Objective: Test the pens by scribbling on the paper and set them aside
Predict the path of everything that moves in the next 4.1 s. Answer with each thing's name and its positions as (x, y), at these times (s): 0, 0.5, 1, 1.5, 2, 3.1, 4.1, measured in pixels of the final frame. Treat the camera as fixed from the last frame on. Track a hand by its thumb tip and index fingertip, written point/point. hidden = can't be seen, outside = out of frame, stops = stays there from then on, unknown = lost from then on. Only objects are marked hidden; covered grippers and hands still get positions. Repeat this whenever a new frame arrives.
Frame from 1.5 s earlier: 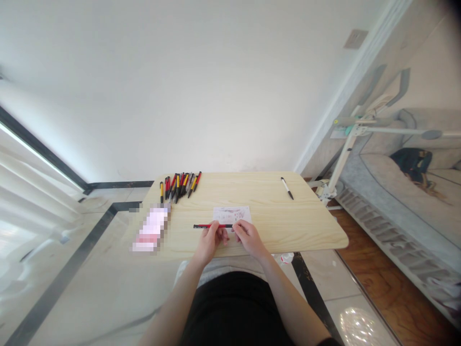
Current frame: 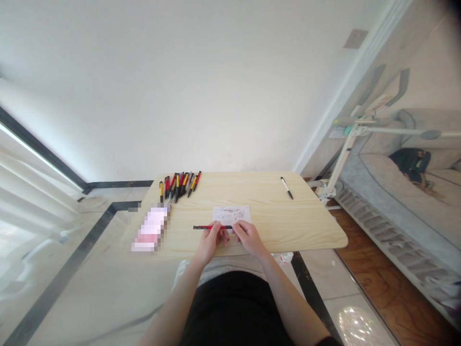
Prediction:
red and black pen: (216, 227) (221, 229) (220, 228) (216, 226) (218, 223) (275, 194) (281, 188)
right hand: (235, 226)/(233, 235) (230, 233)/(227, 229) (230, 233)/(228, 231) (232, 230)/(230, 224) (234, 231)/(228, 225) (282, 201)/(278, 197) (283, 195)/(282, 191)

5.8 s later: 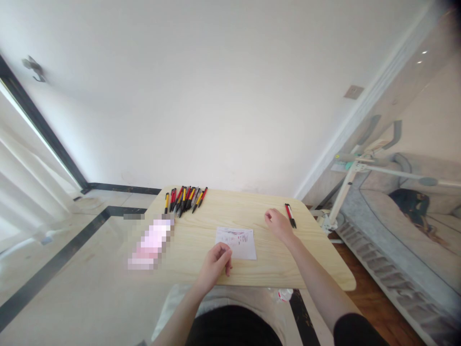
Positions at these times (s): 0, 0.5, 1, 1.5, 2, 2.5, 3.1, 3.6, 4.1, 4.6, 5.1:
red and black pen: (202, 197) (202, 197) (202, 197) (204, 197) (207, 198) (224, 205) (232, 253) (228, 252) (223, 256) stops
left hand: (232, 250)/(229, 255) (232, 253)/(230, 260) (231, 253)/(229, 260) (231, 253)/(229, 260) (231, 252)/(228, 260) (231, 252)/(229, 259) (231, 247)/(232, 262) (228, 245)/(232, 257) (226, 246)/(225, 266) stops
right hand: (267, 216)/(266, 218) (206, 209)/(203, 207) (206, 210)/(200, 204) (208, 209)/(202, 202) (204, 206)/(204, 205) (228, 210)/(226, 207) (248, 260)/(243, 258) (247, 256)/(245, 270) (243, 257)/(240, 275) stops

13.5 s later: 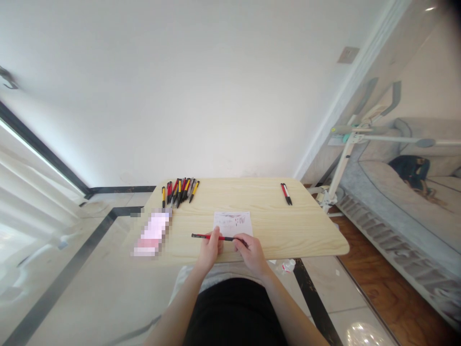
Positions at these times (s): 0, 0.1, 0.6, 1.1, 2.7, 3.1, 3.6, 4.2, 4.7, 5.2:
right hand: (235, 241)/(231, 243) (235, 241)/(231, 242) (235, 239)/(231, 244) (236, 237)/(234, 249) (234, 241)/(232, 245) (234, 244)/(233, 242) (238, 236)/(233, 250) (237, 238)/(237, 253) (236, 239)/(235, 251) (235, 241)/(232, 246)

